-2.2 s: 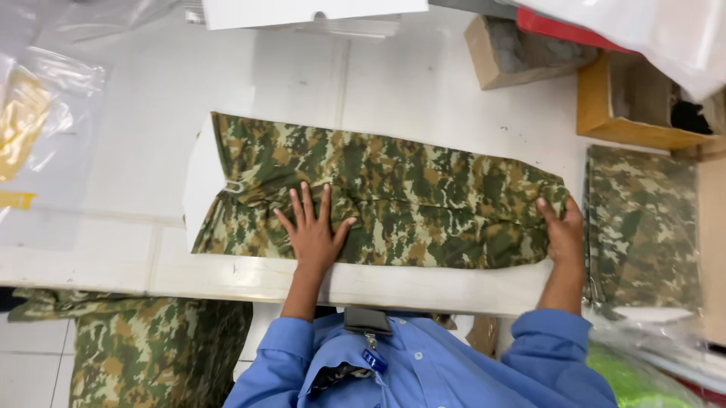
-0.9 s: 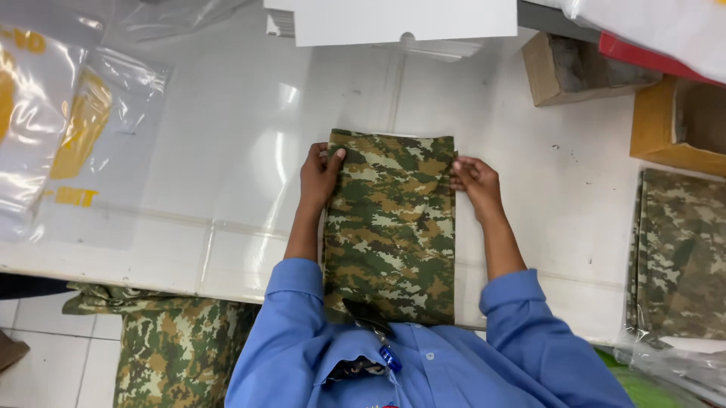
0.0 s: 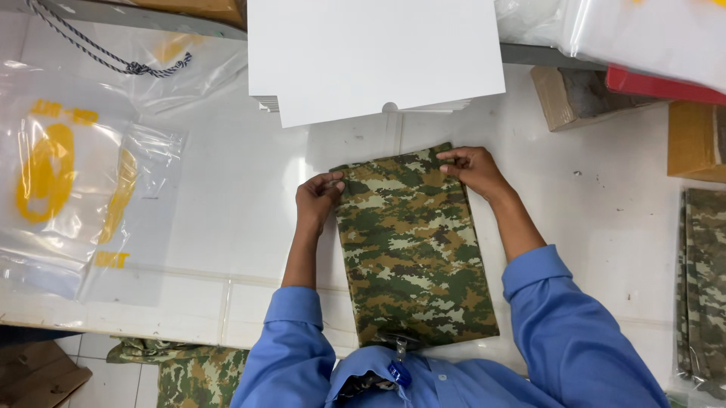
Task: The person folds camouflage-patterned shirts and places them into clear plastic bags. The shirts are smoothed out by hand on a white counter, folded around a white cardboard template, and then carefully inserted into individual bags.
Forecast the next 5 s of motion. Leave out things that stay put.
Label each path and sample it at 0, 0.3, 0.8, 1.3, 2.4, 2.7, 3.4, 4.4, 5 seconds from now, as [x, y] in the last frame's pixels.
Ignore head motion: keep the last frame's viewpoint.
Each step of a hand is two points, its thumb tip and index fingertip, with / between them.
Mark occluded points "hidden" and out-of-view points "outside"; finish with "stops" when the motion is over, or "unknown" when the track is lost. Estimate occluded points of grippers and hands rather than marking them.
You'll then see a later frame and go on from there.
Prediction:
camouflage shirt: [411, 247] [413, 252] [412, 255] [415, 254] [464, 235] [464, 233] [473, 228] [469, 235] [469, 235]
white cardboard template: hidden [395, 162] [393, 165] [388, 166] [446, 324] [448, 318] [476, 320] hidden [441, 364]
clear plastic bag with yellow emblem: [647, 34] [647, 34] [647, 34] [647, 34] [647, 34] [647, 34] outside [504, 217] [356, 255]
left hand: [346, 192]/[343, 182] [347, 201]/[345, 196] [349, 202]/[335, 199] [339, 195]/[329, 188] [401, 309]/[382, 307] [391, 292]/[380, 296] [494, 260]/[481, 266] [437, 248]/[425, 223] [334, 259]/[300, 250]
right hand: [440, 174]/[440, 162] [454, 171]/[452, 167] [452, 177]/[454, 171] [449, 162]/[466, 171] [465, 311]/[462, 272] [614, 138]/[610, 137] [652, 18]/[667, 21] [454, 287]/[450, 265] [444, 254]/[494, 228]

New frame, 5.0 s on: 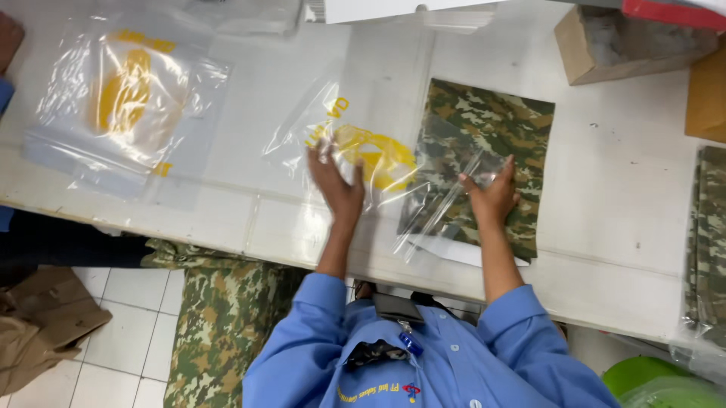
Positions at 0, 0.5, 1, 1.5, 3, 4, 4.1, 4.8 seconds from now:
clear plastic bag with yellow emblem: [380, 170] [355, 174] [380, 177] [438, 160] [541, 187] [705, 141] [698, 135] [616, 69]
left hand: [361, 166]/[332, 148] [462, 196]/[453, 181] [450, 180]/[448, 178] [467, 169]/[474, 154] [523, 301]/[535, 295] [499, 170]/[514, 130] [500, 215]/[493, 166] [467, 174]/[471, 149]
right hand: [462, 186]/[513, 163] [452, 179]/[458, 179] [455, 188]/[456, 189] [468, 179]/[470, 160] [582, 120]/[577, 80] [614, 143]/[582, 107] [595, 131]/[569, 95] [493, 152]/[485, 126]

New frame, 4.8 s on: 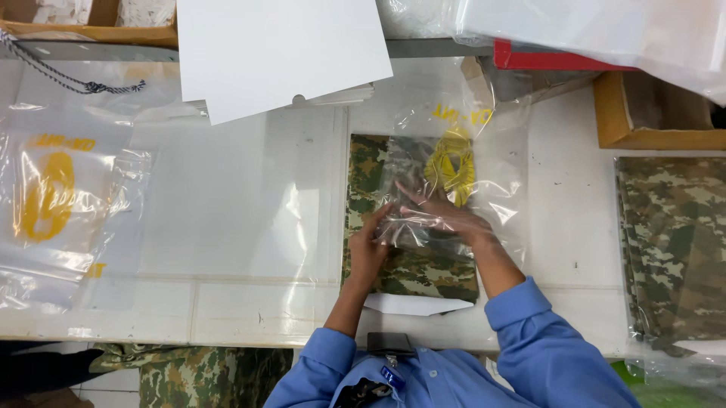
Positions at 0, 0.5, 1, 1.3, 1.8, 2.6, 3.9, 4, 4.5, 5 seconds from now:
camouflage shirt: [411, 221] [411, 221] [411, 221] [411, 221] [411, 221] [352, 233] [385, 237] [381, 236] stops
white cardboard template: [414, 305] [414, 305] [414, 305] [414, 305] [414, 305] [406, 299] [406, 318] [409, 316] [404, 323] [404, 323]
clear plastic bag with yellow emblem: [454, 170] [445, 192] [436, 132] [428, 144] [359, 124] [362, 136] [377, 126] [365, 128] [357, 148] [374, 170]
left hand: [391, 235]/[388, 213] [378, 218]/[377, 193] [359, 196]/[367, 168] [368, 218]/[378, 192] [306, 162]/[303, 138] [284, 176]/[255, 167] [327, 177]/[328, 174] [314, 197]/[317, 191] [316, 218]/[289, 192] [317, 249]/[317, 248]
right hand: [406, 215]/[398, 187] [417, 279]/[436, 243] [445, 210]/[458, 180] [444, 233]/[450, 202] [384, 131]/[379, 120] [335, 224]/[331, 216] [370, 174]/[358, 164] [409, 185]/[406, 165] [424, 185]/[435, 183] [449, 245]/[442, 257]

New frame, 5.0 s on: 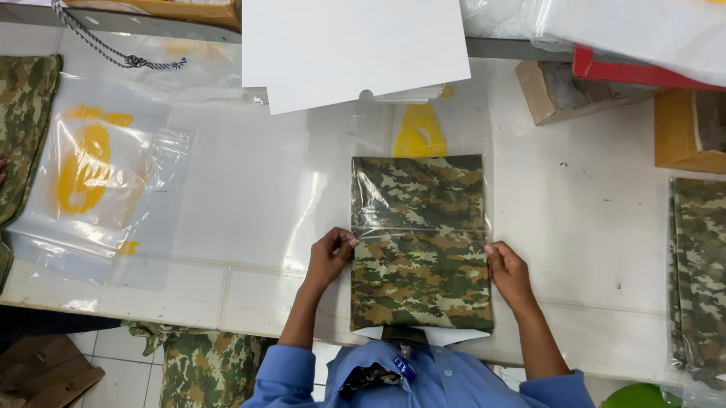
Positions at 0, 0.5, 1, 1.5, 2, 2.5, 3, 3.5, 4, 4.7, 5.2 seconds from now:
camouflage shirt: [420, 244] [422, 247] [432, 241] outside outside hidden hidden hidden hidden hidden outside
white cardboard template: [437, 335] [431, 340] [435, 330] outside outside hidden hidden hidden hidden hidden outside
clear plastic bag with yellow emblem: [420, 170] [423, 245] [435, 244] outside outside hidden hidden hidden hidden hidden outside
camouflage shirt: [210, 368] [210, 368] [210, 368] [210, 368] [210, 368] [210, 368] outside [207, 391] outside outside [481, 347]
left hand: [356, 247]/[355, 246] [360, 367]/[360, 365] [362, 262]/[351, 247] [652, 326]/[643, 293] [692, 298]/[669, 273] [338, 352]/[349, 345] outside outside outside outside [328, 172]/[323, 199]
right hand: [491, 254]/[482, 265] [500, 358]/[499, 374] [494, 323]/[492, 305] outside outside [372, 321]/[362, 308] [188, 343]/[162, 339] [150, 329]/[155, 333] [163, 343]/[154, 343] [333, 394]/[343, 360] outside

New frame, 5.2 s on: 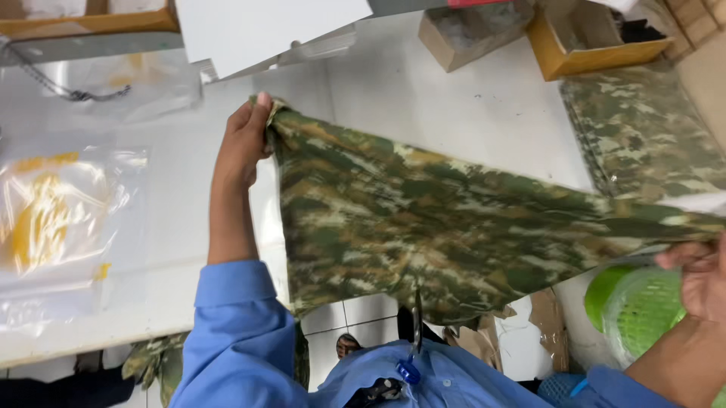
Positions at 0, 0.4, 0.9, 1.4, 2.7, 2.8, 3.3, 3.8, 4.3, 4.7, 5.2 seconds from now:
camouflage shirt: [437, 227] [609, 93] [508, 147] [507, 146] [393, 186] [400, 183] [386, 152] [334, 201] [324, 154] stops
white cardboard template: [272, 25] [272, 25] [272, 25] [272, 25] [272, 25] [272, 25] [261, 3] [351, 69] [397, 235] [366, 193] [358, 199]
left hand: [267, 99]/[269, 128] outside [381, 102]/[344, 71] [464, 107]/[447, 119] [319, 153]/[297, 134] [316, 141]/[293, 124] [381, 174]/[357, 146] [268, 228]/[300, 209] [296, 269]/[298, 253] [245, 277]/[236, 283] [249, 282]/[247, 282]

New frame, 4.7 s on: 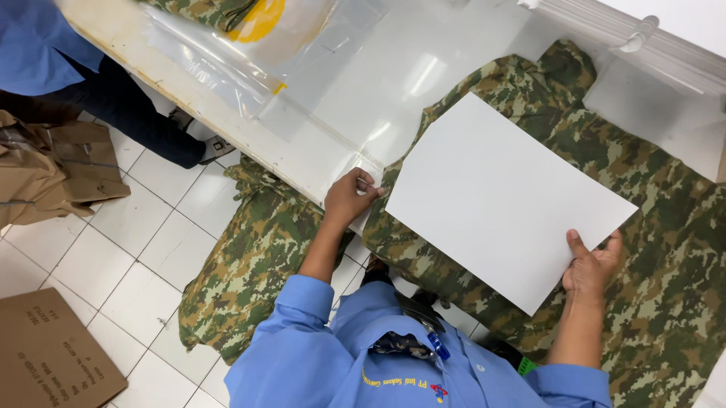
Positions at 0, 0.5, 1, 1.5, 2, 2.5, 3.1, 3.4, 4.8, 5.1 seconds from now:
camouflage shirt: [613, 193] [613, 193] [613, 193] [605, 262] [695, 287] [698, 220] [685, 213] [668, 207] [615, 256] [589, 246]
white cardboard template: [505, 202] [494, 201] [474, 195] [456, 164] stops
left hand: [383, 196]/[372, 193] [381, 201]/[377, 199] [381, 207]/[369, 206] [398, 288]/[384, 270] [427, 234]/[417, 247] [430, 192]/[410, 166] [429, 184]/[415, 165] [500, 117]/[495, 93] [449, 195]/[457, 211] [407, 187]/[409, 178]
right hand: [574, 237]/[606, 226] [550, 226]/[589, 229] [578, 253]/[628, 259] outside outside [645, 290]/[681, 297] [585, 224]/[623, 212] outside [702, 299]/[725, 297] [582, 195]/[580, 191]

